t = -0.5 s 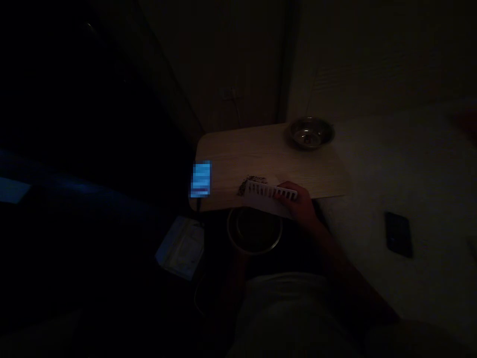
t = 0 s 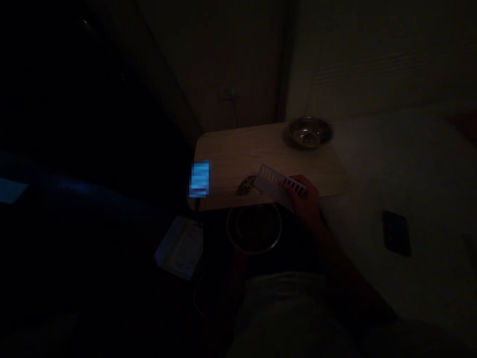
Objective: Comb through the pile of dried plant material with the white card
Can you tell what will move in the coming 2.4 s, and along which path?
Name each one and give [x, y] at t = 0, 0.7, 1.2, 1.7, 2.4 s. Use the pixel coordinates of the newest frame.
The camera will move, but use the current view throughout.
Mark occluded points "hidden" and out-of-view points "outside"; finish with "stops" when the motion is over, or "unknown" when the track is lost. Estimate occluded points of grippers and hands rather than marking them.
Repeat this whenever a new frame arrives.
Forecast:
white slotted card: [278, 186] [276, 189] [279, 191] [279, 193] [276, 197]

